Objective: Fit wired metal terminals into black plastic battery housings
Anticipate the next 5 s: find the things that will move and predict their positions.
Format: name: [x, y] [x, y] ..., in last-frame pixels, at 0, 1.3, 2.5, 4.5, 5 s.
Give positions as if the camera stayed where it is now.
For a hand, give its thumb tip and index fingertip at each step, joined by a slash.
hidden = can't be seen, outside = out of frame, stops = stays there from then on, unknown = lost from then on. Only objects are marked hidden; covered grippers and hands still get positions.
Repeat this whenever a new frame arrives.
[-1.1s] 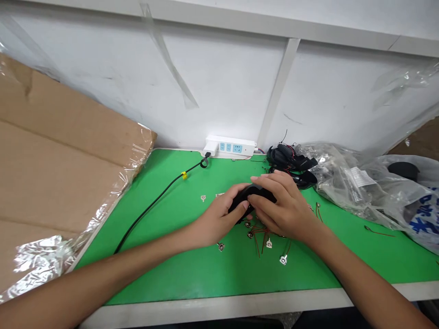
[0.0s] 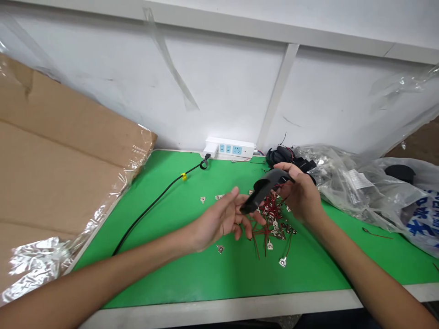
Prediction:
black plastic battery housing: [266, 188] [244, 188] [267, 217] hidden hidden
black plastic battery housing: [299, 182] [299, 182] [299, 182] [293, 177] [285, 170]
left hand: [239, 186]/[263, 209] [244, 199]/[241, 202] [251, 217]/[260, 187] unknown
right hand: [288, 171]/[278, 169] [270, 184]/[254, 188] [286, 183]/[269, 182] [275, 182]/[270, 172] [277, 178]/[278, 163]

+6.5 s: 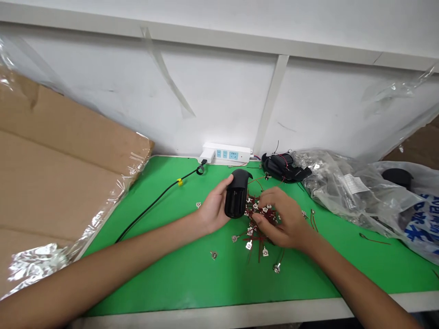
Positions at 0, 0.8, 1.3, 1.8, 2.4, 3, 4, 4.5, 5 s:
black plastic battery housing: [237, 193] [233, 190] [234, 192] [237, 198] [241, 194] [241, 195] [246, 197] [247, 196] [245, 199]
metal terminal with red wire: hidden [236, 218] [239, 220] [243, 223] [249, 201] [249, 201] [248, 201] hidden hidden
left hand: [234, 176]/[245, 186] [235, 180]/[241, 188] [236, 178]/[246, 192] [240, 190]/[239, 205] [236, 186]/[252, 201] [241, 183]/[258, 200] [243, 186]/[244, 219] [246, 187]/[249, 205] [243, 186]/[251, 211]
right hand: [254, 219]/[258, 214] [245, 222]/[242, 222] [240, 233]/[238, 237] [251, 226]/[246, 227] [254, 207]/[250, 212] [255, 205]/[252, 207] stops

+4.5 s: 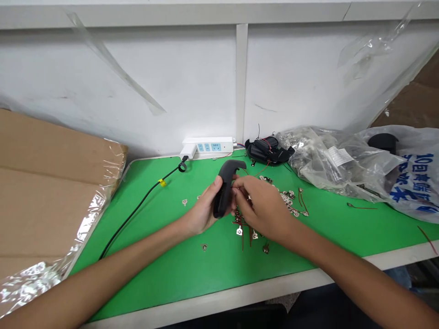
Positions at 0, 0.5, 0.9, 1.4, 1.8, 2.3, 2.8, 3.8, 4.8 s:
left hand: [221, 178]/[231, 195] [219, 178]/[234, 201] [223, 180]/[231, 196] [225, 179]/[229, 190] [221, 179]/[232, 185] [225, 180]/[235, 187] [224, 180]/[236, 185] [230, 188]/[234, 184] [230, 182]/[234, 189]
right hand: [236, 191]/[235, 197] [235, 194]/[234, 198] [234, 197]/[231, 198] [231, 198]/[232, 198] [232, 199]/[229, 200] [233, 197]/[231, 199] [233, 198]/[232, 201] [233, 196]/[232, 199] [236, 192]/[234, 192]

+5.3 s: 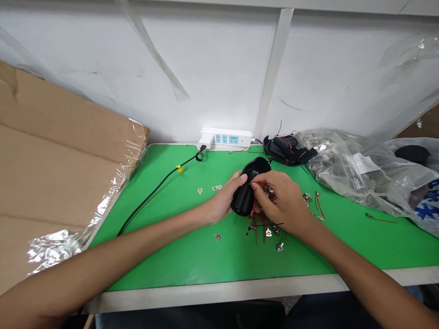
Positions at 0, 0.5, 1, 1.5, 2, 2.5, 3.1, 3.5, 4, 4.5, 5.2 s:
black plastic battery housing: [248, 186] [249, 187] [248, 187] [251, 182] [255, 188] [258, 190] [248, 188] [247, 189] [249, 190] [256, 194] [260, 192]
metal terminal with red wire: [251, 182] [251, 182] [249, 186] [259, 173] [274, 192] [276, 192] [262, 177] [260, 174] [259, 177] [273, 197] [280, 198]
left hand: [250, 175]/[253, 181] [249, 174]/[253, 181] [251, 180]/[250, 183] [238, 172]/[253, 172] [250, 205]/[255, 171] [251, 202]/[259, 169] [246, 202]/[254, 173] [246, 200]/[253, 176] [247, 199]/[255, 176] [251, 206]/[257, 174] [253, 209]/[260, 173]
right hand: [255, 187]/[252, 187] [254, 187]/[253, 189] [253, 190]/[250, 194] [257, 178]/[256, 182] [254, 183]/[257, 187] [255, 183]/[259, 185] [252, 181]/[253, 186] [254, 180]/[253, 187] [254, 179]/[256, 188] [254, 180]/[260, 190] [258, 179]/[264, 188]

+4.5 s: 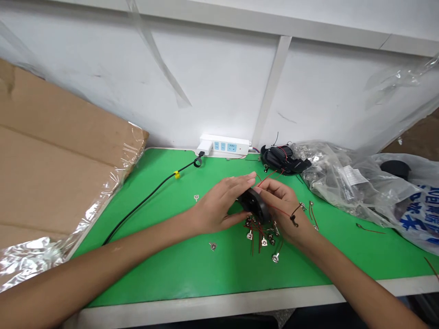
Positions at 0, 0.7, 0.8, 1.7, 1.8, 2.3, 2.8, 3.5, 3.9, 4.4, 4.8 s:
black plastic battery housing: [254, 202] [258, 200] [257, 201] [253, 196] [253, 196] [255, 201] [257, 205] [255, 207] [244, 202] stops
metal terminal with red wire: [271, 206] [277, 207] [277, 212] [272, 203] [272, 203] [273, 207] [275, 217] [275, 220] [257, 182] [256, 185] hidden
left hand: [249, 215]/[257, 183] [251, 217]/[259, 182] [250, 217]/[259, 182] [249, 213]/[255, 178] [249, 213]/[255, 179] [249, 216]/[258, 184] [248, 217]/[260, 188] [247, 218]/[259, 188] [245, 219]/[247, 190] unknown
right hand: [253, 189]/[258, 199] [257, 188]/[262, 197] [258, 188]/[263, 196] [255, 188]/[253, 191] [254, 190]/[254, 192] [258, 189]/[258, 195] [259, 190]/[262, 203] [260, 190]/[263, 206] [249, 190]/[254, 191] [250, 188]/[252, 180] [254, 185]/[247, 184]

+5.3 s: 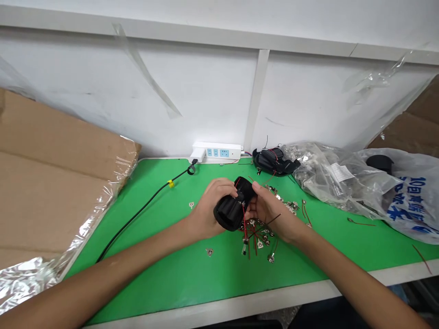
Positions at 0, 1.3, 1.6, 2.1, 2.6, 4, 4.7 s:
black plastic battery housing: [233, 205] [207, 172] [207, 172] [222, 202] [226, 208] [237, 220] [237, 226]
small metal spring terminal: hidden hidden [276, 196] [279, 194] [273, 173] [242, 189] [236, 194]
left hand: [242, 216]/[238, 198] [219, 178]/[204, 168] [220, 175]/[206, 168] [232, 183]/[231, 183] [233, 184]/[233, 184] [235, 188]/[244, 192] [237, 191]/[244, 200]
right hand: [250, 182]/[242, 197] [276, 182]/[273, 182] [279, 197]/[278, 196] [279, 194]/[281, 198] [275, 174]/[267, 175] [248, 195]/[242, 190] [244, 200]/[235, 199]

